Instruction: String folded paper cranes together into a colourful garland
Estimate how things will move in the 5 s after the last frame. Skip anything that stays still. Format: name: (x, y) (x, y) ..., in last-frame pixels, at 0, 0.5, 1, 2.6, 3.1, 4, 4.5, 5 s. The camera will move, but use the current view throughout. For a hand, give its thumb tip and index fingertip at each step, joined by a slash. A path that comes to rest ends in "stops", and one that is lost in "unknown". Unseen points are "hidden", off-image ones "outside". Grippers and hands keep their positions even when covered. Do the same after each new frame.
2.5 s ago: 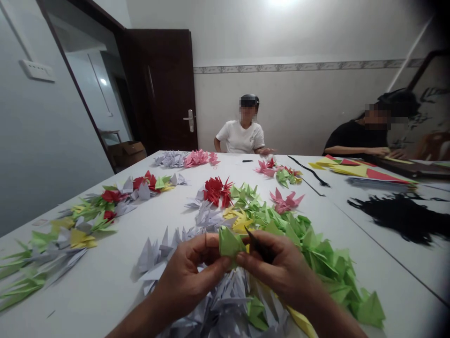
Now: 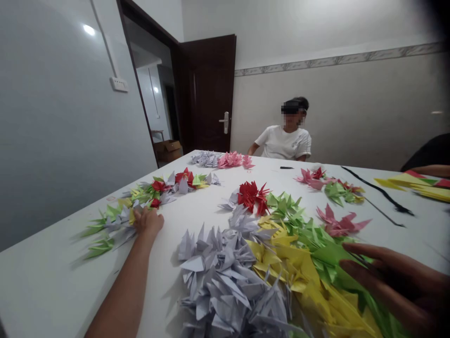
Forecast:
black thread snips: hidden hidden (342, 272) (308, 274) (345, 275) (386, 258) (403, 250) (334, 256)
green paper crane: hidden hidden (229, 205) (277, 251) (301, 252) hidden hidden hidden
pale lavender paper crane: hidden hidden hidden hidden hidden hidden (170, 198) (199, 205)
left hand: (162, 215)/(156, 210) (164, 205)/(160, 204) (223, 206)/(224, 200) (258, 248)/(274, 247) (264, 260)/(277, 265) (177, 205)/(170, 199) (174, 201)/(172, 197) (195, 208)/(196, 206)

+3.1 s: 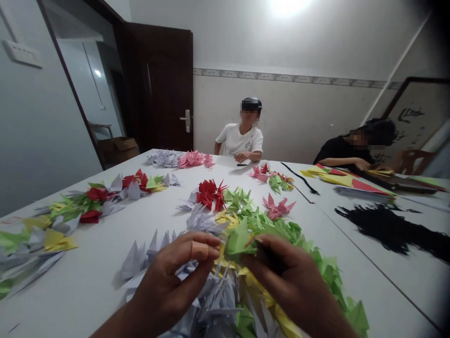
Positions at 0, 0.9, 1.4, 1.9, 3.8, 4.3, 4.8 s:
black thread snips: (267, 253) (296, 231) (306, 222) (267, 237) (267, 258) (265, 262) (269, 257)
pale lavender paper crane: hidden hidden (114, 209) (152, 211) hidden (122, 214) (156, 221)
left hand: (206, 258)/(216, 260) (124, 216)/(114, 210) (119, 211)/(117, 207) (148, 216)/(149, 213) unknown

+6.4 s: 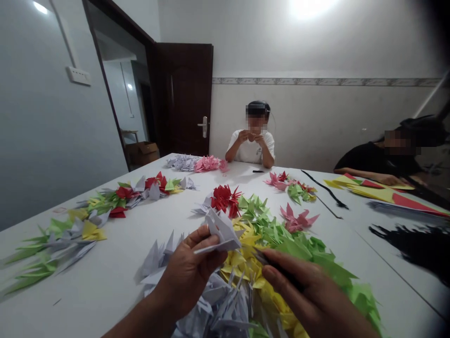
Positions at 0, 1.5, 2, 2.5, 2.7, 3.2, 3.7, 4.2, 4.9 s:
black thread snips: (276, 268) hidden hidden (269, 278) (272, 274) (266, 282) (275, 285) (271, 275) (262, 267)
red paper crane: (117, 213) (117, 213) (113, 214) (158, 204) (200, 206) (240, 265) (252, 260) (250, 252) (227, 240)
left hand: (225, 239)/(219, 229) (143, 216)/(138, 209) (135, 215)/(130, 211) (150, 204)/(152, 199) (196, 212)/(194, 195) (230, 262)/(241, 246) (232, 265)/(247, 248) (229, 264)/(244, 247) (234, 252)/(225, 227)

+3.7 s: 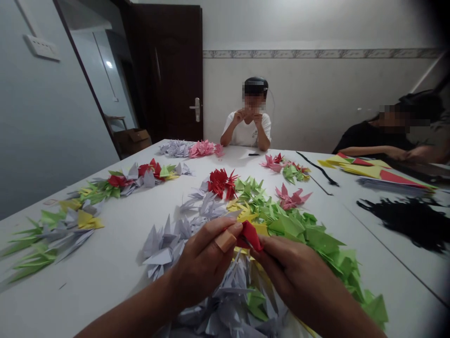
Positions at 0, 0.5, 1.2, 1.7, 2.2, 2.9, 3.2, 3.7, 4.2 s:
black thread snips: (271, 257) (267, 249) (259, 243) (272, 239) (271, 237) (273, 242) (267, 244) (358, 222) (299, 223)
red paper crane: (249, 237) (247, 230) (224, 220) (223, 218) (234, 229) (236, 239) (233, 236) (312, 184) (218, 181)
left hand: (229, 243)/(244, 226) (227, 242)/(241, 225) (231, 231)/(221, 209) (231, 225)/(223, 210) (245, 239)/(237, 218) (248, 253)/(222, 199) (239, 242)/(220, 200) (210, 214)/(209, 199) (220, 239)/(230, 228)
right hand: (254, 247)/(246, 256) (249, 241)/(243, 252) (251, 245)/(245, 254) (257, 239)/(250, 225) (258, 237)/(249, 226) (257, 242)/(258, 250) (254, 246)/(252, 253) (306, 196)/(318, 193) (279, 221)/(277, 220)

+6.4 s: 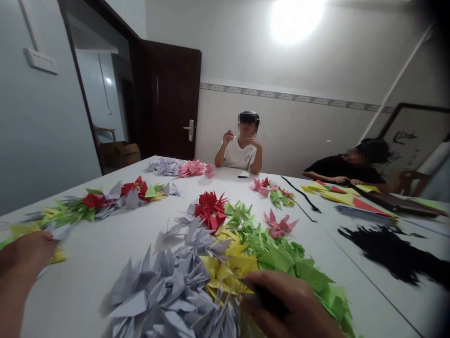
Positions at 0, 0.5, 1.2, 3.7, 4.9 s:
black thread snips: (266, 296) (260, 286) (271, 278) hidden (237, 295)
pale lavender paper crane: hidden (178, 213) (226, 275) (211, 263) (204, 252)
right hand: (247, 297)/(240, 288) (243, 286)/(236, 270) (249, 271)/(248, 270) unknown

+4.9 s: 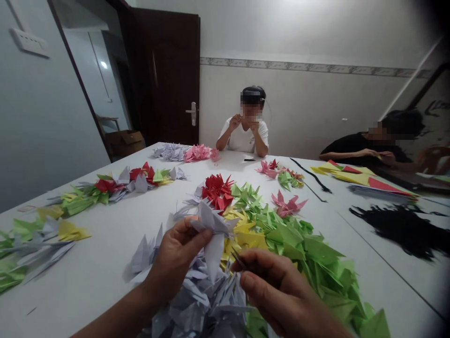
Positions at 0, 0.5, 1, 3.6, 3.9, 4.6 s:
black thread snips: (246, 266) (248, 263) (259, 263) hidden hidden (298, 273)
pale lavender paper crane: (212, 228) (216, 228) (230, 256) hidden hidden hidden
pale lavender paper crane: hidden hidden hidden (133, 191) (130, 203) (255, 250)
left hand: (215, 230)/(210, 228) (219, 230)/(217, 231) (231, 256)/(231, 258) (138, 191)/(132, 188) (128, 202)/(121, 199) (231, 261)/(246, 256)
right hand: (236, 271)/(232, 276) (234, 270)/(230, 273) (239, 273)/(231, 257) unknown

